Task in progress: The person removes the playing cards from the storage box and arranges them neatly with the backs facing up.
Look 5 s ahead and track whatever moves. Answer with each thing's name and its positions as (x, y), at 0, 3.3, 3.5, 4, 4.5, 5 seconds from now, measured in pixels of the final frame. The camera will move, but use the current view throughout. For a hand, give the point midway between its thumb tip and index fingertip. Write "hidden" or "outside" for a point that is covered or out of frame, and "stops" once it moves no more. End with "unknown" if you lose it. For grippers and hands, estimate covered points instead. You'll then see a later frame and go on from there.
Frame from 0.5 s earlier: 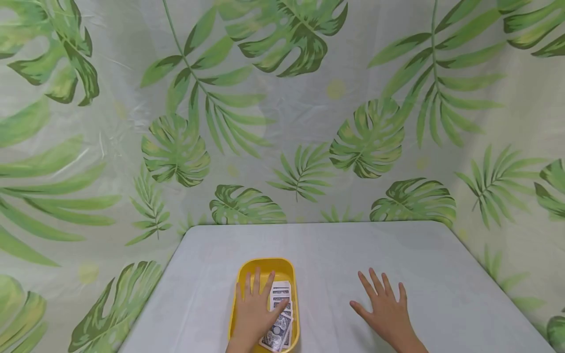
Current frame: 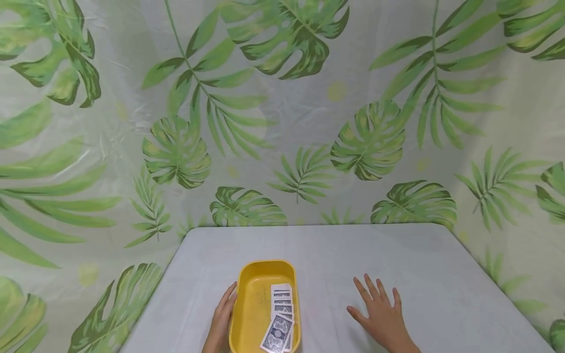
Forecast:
left hand: (241, 283) (244, 296) stops
right hand: (352, 291) (278, 322) (278, 326) (278, 324) (279, 326) (278, 330)

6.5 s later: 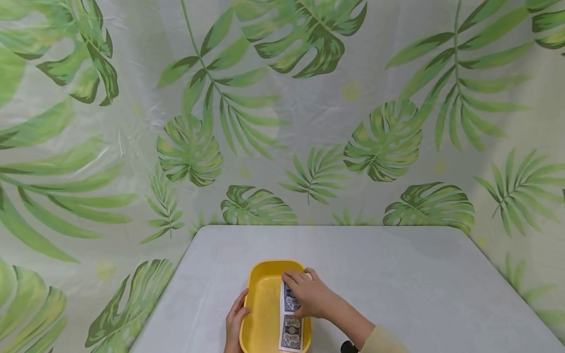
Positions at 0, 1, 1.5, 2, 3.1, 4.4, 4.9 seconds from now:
blue-backed playing card: (292, 297) (323, 297) stops
right hand: (291, 294) (323, 295) (322, 289) (288, 291) unknown

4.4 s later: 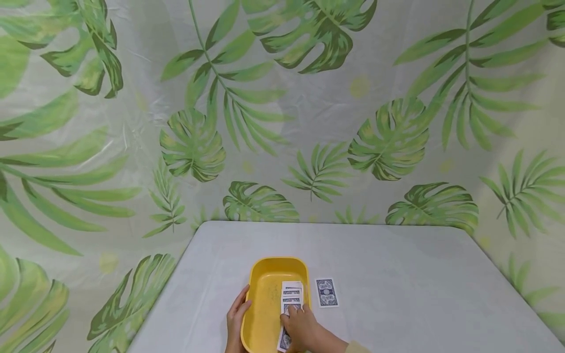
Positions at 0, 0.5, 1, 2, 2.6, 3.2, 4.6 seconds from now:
blue-backed playing card: (289, 331) (290, 327) (293, 318) (327, 271) (351, 287) stops
right hand: (288, 334) (289, 335) (286, 325) (329, 278) (352, 292) (351, 297) (291, 310)

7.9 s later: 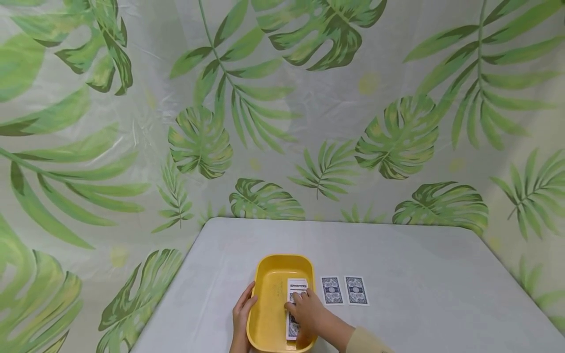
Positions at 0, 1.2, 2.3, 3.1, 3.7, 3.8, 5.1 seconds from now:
blue-backed playing card: (296, 321) (380, 289) hidden (384, 290) stops
right hand: (295, 322) (381, 288) (357, 280) (301, 294) (298, 305) stops

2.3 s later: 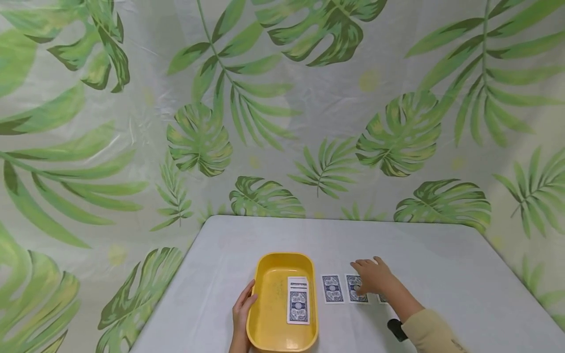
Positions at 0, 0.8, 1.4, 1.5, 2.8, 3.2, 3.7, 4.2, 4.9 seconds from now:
right hand: (358, 278) (301, 293) (298, 304) (299, 305) (300, 305) (300, 306) (299, 305) (298, 306) (298, 314)

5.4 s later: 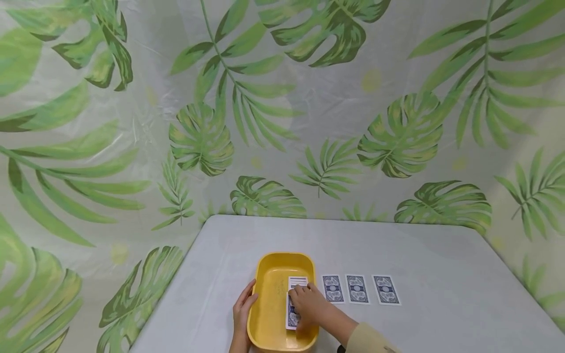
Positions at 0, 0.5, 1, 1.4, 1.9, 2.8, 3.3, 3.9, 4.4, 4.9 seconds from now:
blue-backed playing card: (297, 310) (306, 292) (368, 273) (410, 279) (415, 291) stops
right hand: (296, 312) (306, 293) (367, 275) (408, 282) (416, 292) (416, 290) unknown

